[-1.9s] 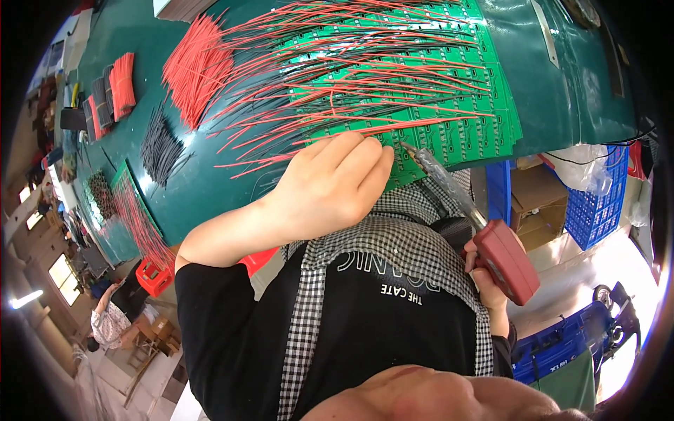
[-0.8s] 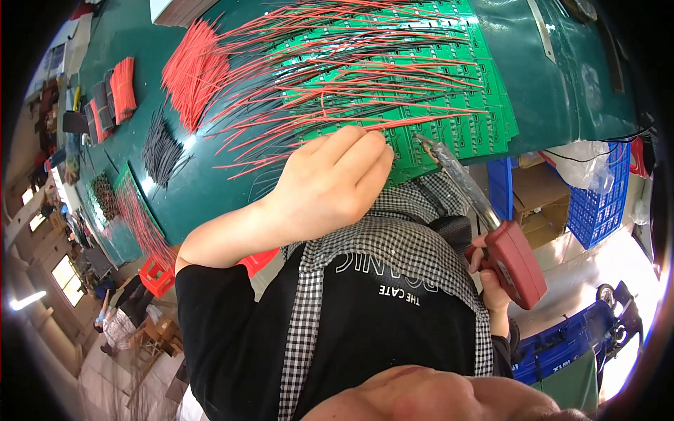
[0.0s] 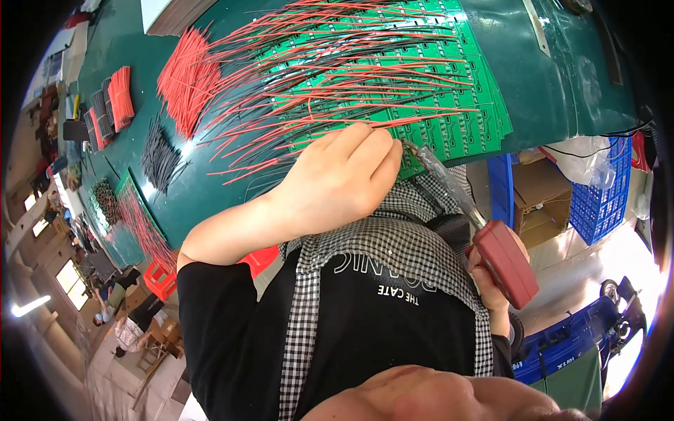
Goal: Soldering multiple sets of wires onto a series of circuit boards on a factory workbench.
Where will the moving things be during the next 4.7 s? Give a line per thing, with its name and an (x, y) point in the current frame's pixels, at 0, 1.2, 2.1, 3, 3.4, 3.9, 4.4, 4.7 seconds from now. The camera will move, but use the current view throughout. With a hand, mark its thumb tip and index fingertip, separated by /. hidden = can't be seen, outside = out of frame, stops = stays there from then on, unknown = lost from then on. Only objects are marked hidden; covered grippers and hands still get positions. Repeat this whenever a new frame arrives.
red soldering gun: (491, 240) (496, 241) (503, 244) (516, 241) (508, 242) (505, 243) (505, 242) (513, 242)
left hand: (370, 166)/(393, 143) (381, 165)/(404, 140) (388, 166)/(415, 138) (391, 161)/(413, 137) (406, 162)/(430, 136) (409, 159)/(432, 134) stops
right hand: (463, 270)/(489, 227) (465, 269)/(489, 229) (471, 269)/(493, 233) (488, 276)/(495, 230) (479, 268)/(497, 234) (478, 270)/(501, 231) (477, 263)/(494, 235) (480, 267)/(502, 233)

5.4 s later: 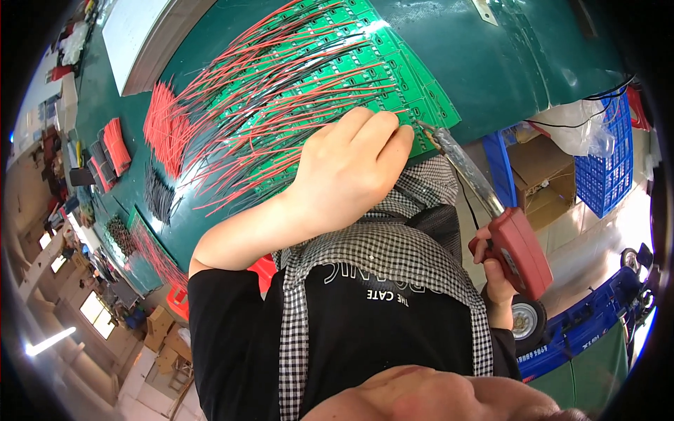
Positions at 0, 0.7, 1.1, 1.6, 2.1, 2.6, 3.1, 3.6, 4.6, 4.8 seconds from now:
red soldering gun: (509, 227) (502, 232) (529, 229) (530, 217) (525, 222) (524, 222) (519, 215) (515, 220) (416, 161) (428, 150)
small bunch of red wires: hidden hidden hidden hidden hidden (170, 106) (163, 152) (153, 168) (348, 245) (359, 232)
left hand: (387, 148)/(403, 130) (386, 147)/(401, 129) (393, 154)/(401, 137) (165, 151)/(158, 150) (190, 112)/(177, 99) (166, 102)/(171, 95) (155, 150)/(162, 141) (154, 167)/(164, 156) (379, 230)/(382, 251) (376, 215)/(383, 227)
right hand: (475, 263)/(497, 215) (470, 261)/(496, 222) (498, 263)/(509, 218) (501, 249)/(512, 214) (494, 251)/(514, 216) (491, 252)/(512, 214) (488, 247)/(508, 211) (483, 252)/(502, 219) (381, 212)/(388, 176) (382, 207)/(395, 161)

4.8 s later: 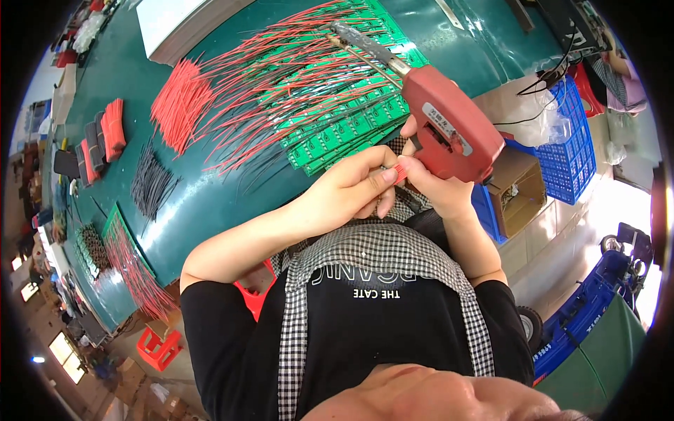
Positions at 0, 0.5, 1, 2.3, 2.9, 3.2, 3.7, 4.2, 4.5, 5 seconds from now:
red soldering gun: (432, 103) (427, 110) (467, 119) (392, 156) (465, 209) (453, 211) (439, 202) (439, 202) (435, 202) (448, 206)
small bunch of red wires: (379, 189) (369, 200) (310, 159) (328, 194) (270, 188) stops
left hand: (395, 166)/(399, 185) (399, 168)/(397, 184) (311, 141)/(320, 143) (355, 176)/(363, 181) (291, 192)/(301, 168) (289, 188)/(297, 164) (287, 185)/(295, 161) stops
right hand: (398, 162)/(407, 115) (398, 166)/(426, 93) (411, 175)/(441, 112) (402, 176)/(411, 139) (441, 247)/(442, 224) (435, 248)/(442, 209) (420, 244)/(428, 200) (421, 243)/(429, 199) (420, 246)/(428, 195) (429, 248)/(438, 197)

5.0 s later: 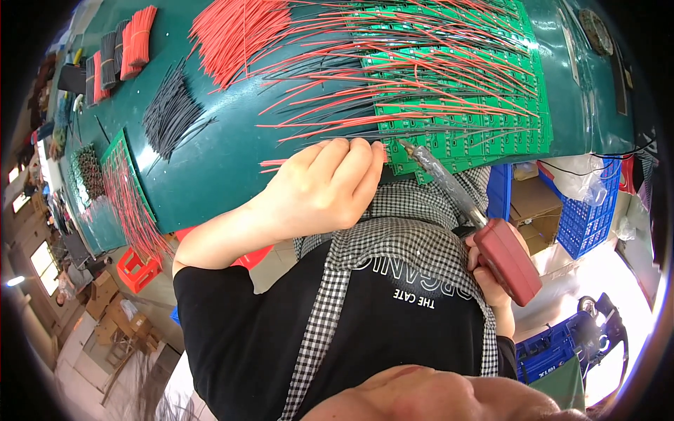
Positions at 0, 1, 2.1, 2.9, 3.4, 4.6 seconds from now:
red soldering gun: (493, 238) (495, 235) (505, 239) (506, 244) (508, 242) (500, 247)
small bunch of red wires: (324, 159) (344, 153) (361, 154) (359, 152) (374, 149) (371, 147)
left hand: (356, 163)/(373, 145) (370, 165)/(392, 145) (393, 160)/(412, 144) (390, 158)/(409, 141) (400, 161)/(424, 139) (403, 161)/(424, 146)
right hand: (462, 270)/(487, 224) (463, 264)/(484, 228) (471, 267)/(491, 234) (470, 268)/(503, 229) (474, 268)/(506, 228) (473, 273)/(498, 233)

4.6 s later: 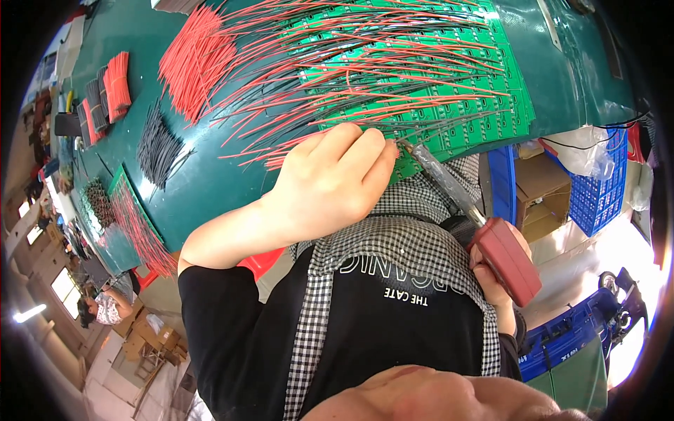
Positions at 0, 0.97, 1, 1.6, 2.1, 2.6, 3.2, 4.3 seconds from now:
red soldering gun: (492, 238) (518, 247) (519, 247) (505, 246) (497, 241) (494, 240) (501, 229) (510, 225)
small bunch of red wires: (332, 155) (359, 196) (361, 199) (337, 151) (338, 154) (337, 151) (330, 148) (336, 141)
left hand: (368, 164)/(384, 145) (403, 199)/(414, 191) (404, 199)/(415, 190) (370, 166)/(396, 140) (373, 166)/(393, 148) (375, 162)/(394, 145) (379, 163)/(392, 148) (379, 152)/(396, 137)
right hand: (464, 267)/(490, 223) (492, 281)/(503, 230) (492, 281)/(502, 230) (477, 278)/(499, 230) (465, 263)/(484, 233) (466, 275)/(496, 222) (479, 262)/(498, 216) (478, 264)/(498, 213)

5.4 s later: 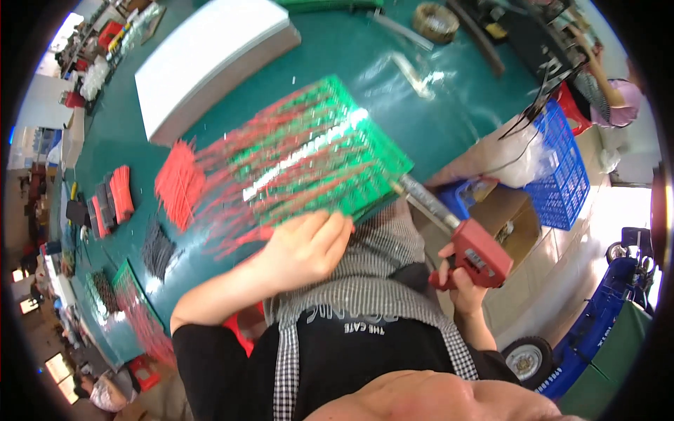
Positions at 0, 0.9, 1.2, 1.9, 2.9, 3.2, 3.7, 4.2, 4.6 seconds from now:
red soldering gun: (467, 238) (462, 259) (460, 261) (446, 264) (463, 255) (463, 259) (453, 265) (453, 264) (465, 254)
small bunch of red wires: (300, 227) (305, 259) (303, 231) (297, 227) (296, 229) (308, 223) stops
left hand: (337, 234)/(346, 219) (345, 255)/(348, 245) (334, 228)/(341, 217) (325, 231)/(334, 213) (327, 231)/(335, 213) (337, 226)/(348, 204) stops
right hand: (454, 273)/(457, 233) (447, 297)/(451, 246) (446, 299)/(449, 251) (429, 297)/(438, 258) (448, 293)/(451, 243) (446, 295)/(450, 252) (432, 293)/(441, 266) (431, 296)/(444, 261) (448, 289)/(449, 246)

